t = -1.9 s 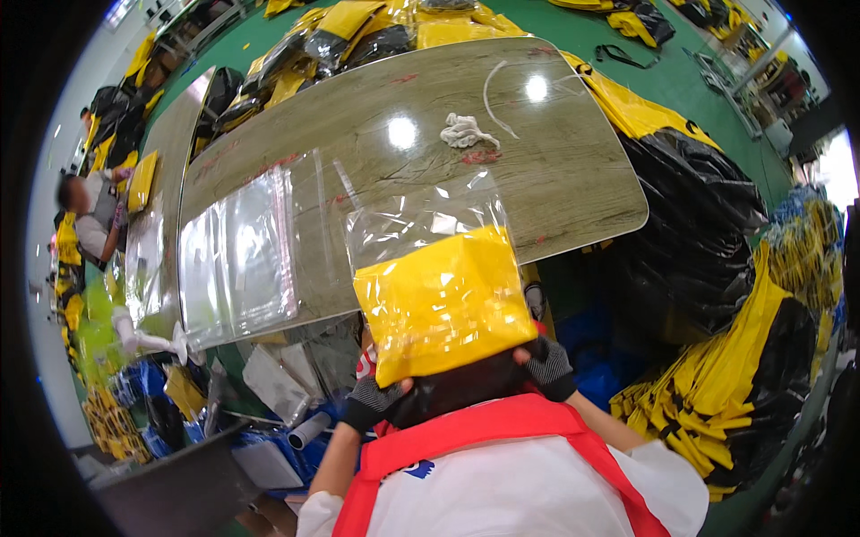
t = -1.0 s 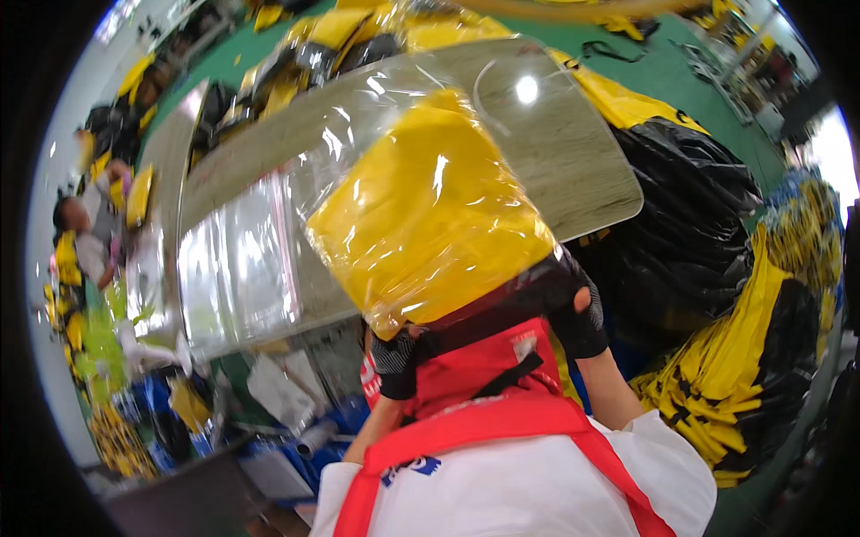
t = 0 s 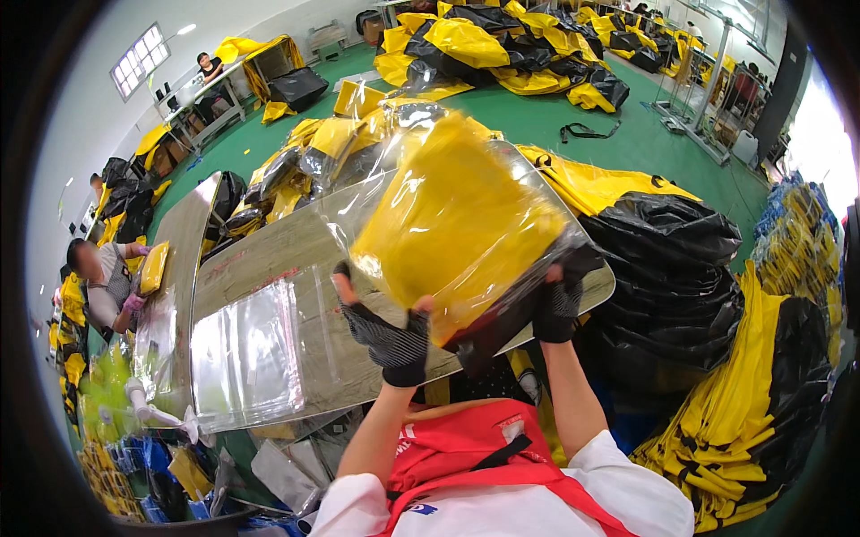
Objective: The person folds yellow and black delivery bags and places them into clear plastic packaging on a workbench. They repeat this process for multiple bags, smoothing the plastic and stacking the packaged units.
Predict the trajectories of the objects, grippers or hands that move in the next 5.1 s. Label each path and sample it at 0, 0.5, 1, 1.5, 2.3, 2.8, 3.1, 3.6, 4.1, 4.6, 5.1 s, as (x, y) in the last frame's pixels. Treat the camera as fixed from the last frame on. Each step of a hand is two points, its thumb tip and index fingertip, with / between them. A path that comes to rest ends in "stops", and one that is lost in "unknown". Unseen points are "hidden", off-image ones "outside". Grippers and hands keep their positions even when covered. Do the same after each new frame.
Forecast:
yellow and black delivery bag: (464, 242) (457, 192) (487, 177) (475, 166) (448, 289) (435, 290) (418, 313) (389, 291) (396, 255) (415, 287) (448, 295)
clear plastic packaging sleeve: (443, 215) (437, 164) (473, 148) (463, 139) (437, 299) (430, 302) (417, 323) (389, 300) (395, 258) (410, 275) (448, 292)
left hand: (419, 287)/(358, 271) (478, 326)/(454, 296) (468, 319)/(464, 301) (451, 279)/(422, 264) (414, 329)/(406, 254) (378, 344)/(326, 283) (312, 320)/(325, 291) (280, 275)/(287, 276) (272, 231)/(279, 222) (283, 255)/(294, 259) (370, 305)/(358, 284)
right hand: (550, 270)/(552, 258) (538, 256)/(495, 235) (567, 244)/(531, 224) (533, 241)/(501, 221) (483, 308)/(500, 242) (535, 241)/(521, 243) (496, 258)/(487, 258) (460, 231)/(469, 245) (498, 181)/(487, 179) (520, 189)/(508, 191) (534, 252)/(526, 244)

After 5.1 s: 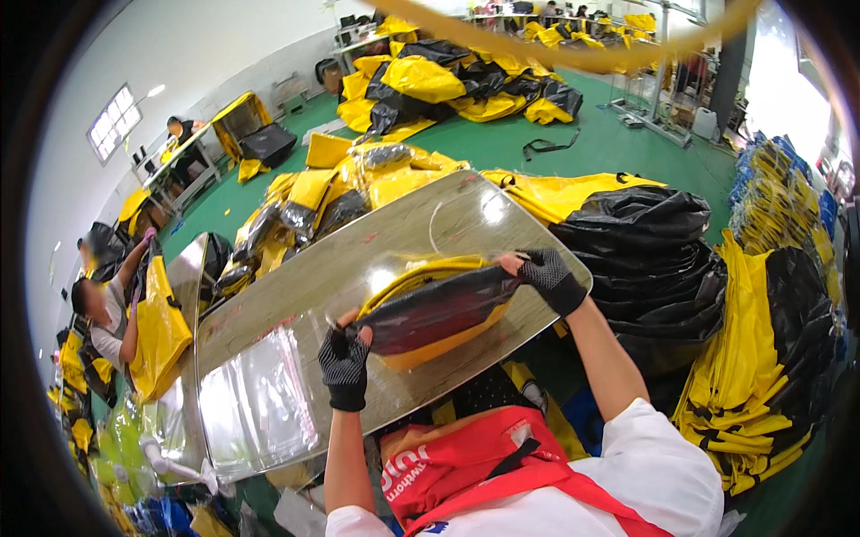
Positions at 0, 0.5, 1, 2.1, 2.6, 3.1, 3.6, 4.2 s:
yellow and black delivery bag: (435, 311) (392, 270) (397, 307) (425, 407) (426, 407) (416, 391) (437, 412) (324, 196)
clear plastic packaging sleeve: (435, 309) (384, 248) (380, 270) (413, 386) (419, 387) (414, 386) (438, 410) (324, 196)
yellow and black delivery bag: (598, 201) (598, 201) (598, 201) (598, 201) (598, 201) (598, 201) (598, 201) (591, 184)
thin adhesive backing strip: hidden hidden hidden (341, 320) (447, 231) (382, 257) hidden hidden
left hand: (368, 331)/(355, 315) (282, 281)/(280, 271) (242, 294)/(251, 300) (323, 337)/(341, 332) (315, 337)/(329, 337) (322, 386)/(336, 387) (384, 390)/(364, 365) (273, 259)/(302, 257)
right hand: (505, 261)/(498, 256) (475, 202)/(473, 203) (500, 161)/(495, 190) (337, 305)/(339, 301) (417, 200)/(420, 196) (468, 319)/(456, 312) (454, 376)/(438, 352) (566, 192)/(571, 197)

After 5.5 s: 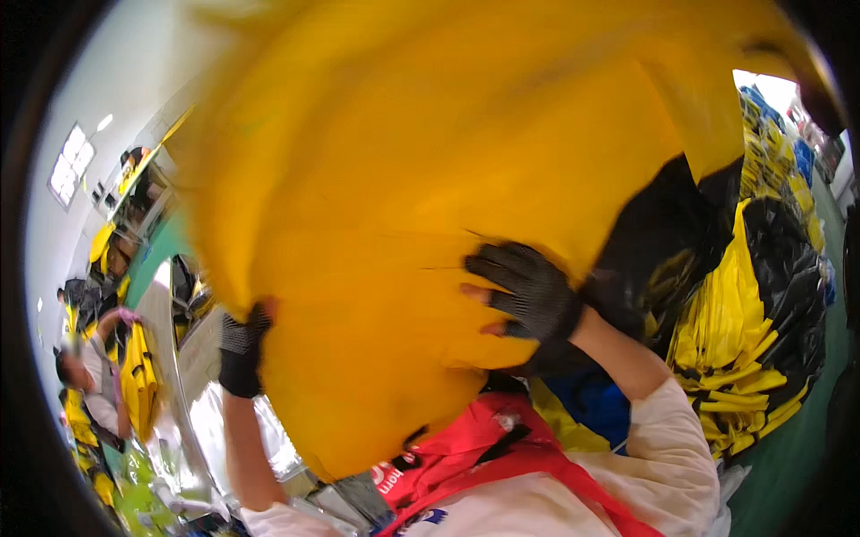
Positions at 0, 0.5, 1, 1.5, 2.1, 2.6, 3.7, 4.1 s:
yellow and black delivery bag: (470, 215) (371, 317) (369, 315) (383, 310) (405, 346) (398, 348) (402, 325) (387, 337)
left hand: (282, 297)/(283, 290) (243, 397)/(243, 402) (375, 359)/(356, 328) (407, 304)/(393, 279) (271, 358)/(258, 350) (396, 342)/(379, 300) (403, 383)/(404, 356) (263, 424)/(271, 427)
right hand: (508, 316)/(500, 270) (506, 230)/(527, 207) (454, 179)/(470, 131) (515, 267)/(510, 243) (509, 350)/(494, 343) (481, 310)/(478, 276) (429, 275)/(441, 267) (436, 271)/(449, 264)

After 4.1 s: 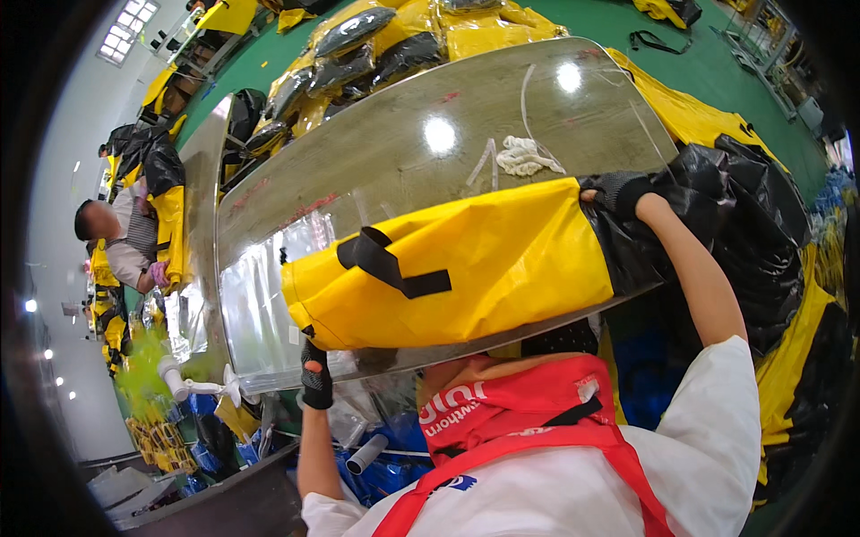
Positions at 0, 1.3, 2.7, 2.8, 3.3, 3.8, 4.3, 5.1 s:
yellow and black delivery bag: (511, 262) (566, 240) (476, 270) (477, 265) (551, 249) (571, 271) (565, 324) (546, 293)
left hand: (309, 330)/(317, 329) (636, 227)/(625, 187) (312, 298)/(323, 276) (337, 275)/(340, 239) (610, 216)/(607, 183) (621, 195)/(607, 174) (581, 229)/(584, 218) (437, 306)/(428, 279)
right hand: (582, 194)/(593, 189) (714, 230)/(709, 225) (463, 271)/(462, 237) (468, 256)/(472, 226) (495, 319)/(487, 296) (632, 255)/(647, 211) (638, 317)/(639, 303) (616, 281)/(600, 265)

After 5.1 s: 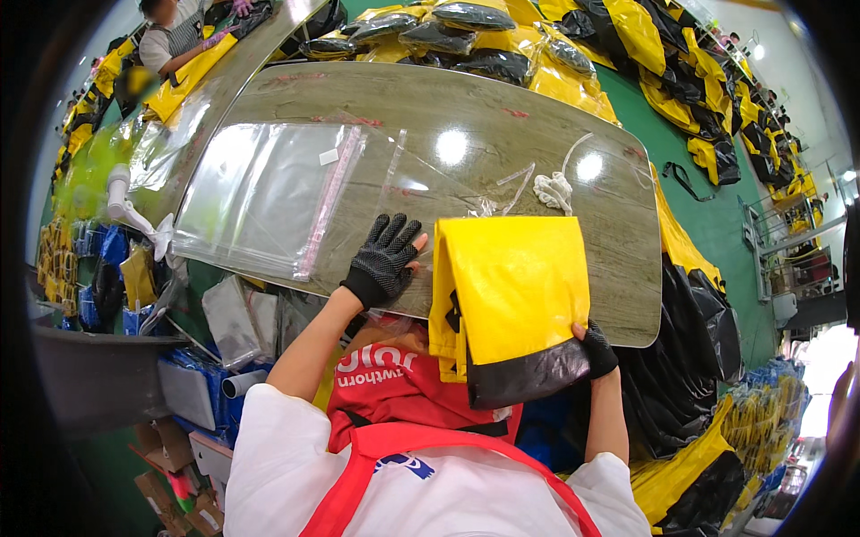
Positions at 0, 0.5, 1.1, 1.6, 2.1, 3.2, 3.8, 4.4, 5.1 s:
yellow and black delivery bag: (511, 306) (516, 310) (424, 341) (425, 340) (427, 340) (437, 359) (450, 357) (452, 360) (449, 369)
clear plastic packaging sleeve: (269, 199) (269, 199) (361, 202) (421, 205) (429, 200) (475, 259) (475, 264) (470, 296) (454, 317)
left hand: (416, 265)/(423, 237) (413, 254)/(419, 234) (396, 305)/(414, 274) (383, 309)/(383, 264) (380, 313)/(379, 265) (380, 389)/(375, 347) (401, 315)/(394, 295) (385, 385)/(402, 348) (392, 410)/(399, 378)
right hand: (576, 323)/(565, 307) (581, 322)/(569, 312) (458, 246)/(458, 243) (490, 281)/(491, 292) (497, 288)/(498, 290) (478, 406)/(481, 363) (506, 386)/(521, 348) (510, 382)/(512, 346) (492, 432)/(504, 391)

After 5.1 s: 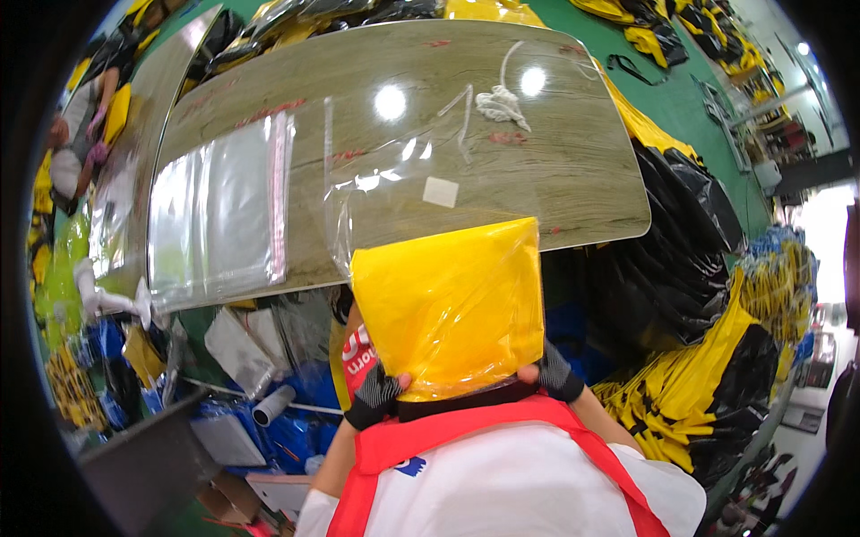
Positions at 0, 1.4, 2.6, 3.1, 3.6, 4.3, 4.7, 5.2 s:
yellow and black delivery bag: (451, 315) (501, 178) (439, 251) (441, 256) (441, 248) (408, 271) (410, 292) (452, 47)
clear plastic packaging sleeve: (441, 262) (490, 197) (439, 255) (441, 259) (441, 253) (405, 263) (408, 288) (452, 47)
thin adhesive backing strip: hidden hidden (368, 179) (529, 37) (623, 179) hidden hidden hidden
left hand: (412, 377)/(407, 342) (277, 129)/(303, 93) (354, 151)/(364, 151) (320, 153)/(346, 157) (300, 156)/(321, 157) (279, 279)/(308, 247) (365, 258)/(344, 226) (330, 333)/(326, 331)
right hand: (517, 365)/(514, 319) (628, 158)/(619, 139) (366, 145)/(370, 139) outside (553, 132)/(526, 133) (562, 219)/(555, 210) (442, 224)/(437, 194) (530, 26)/(508, 33)

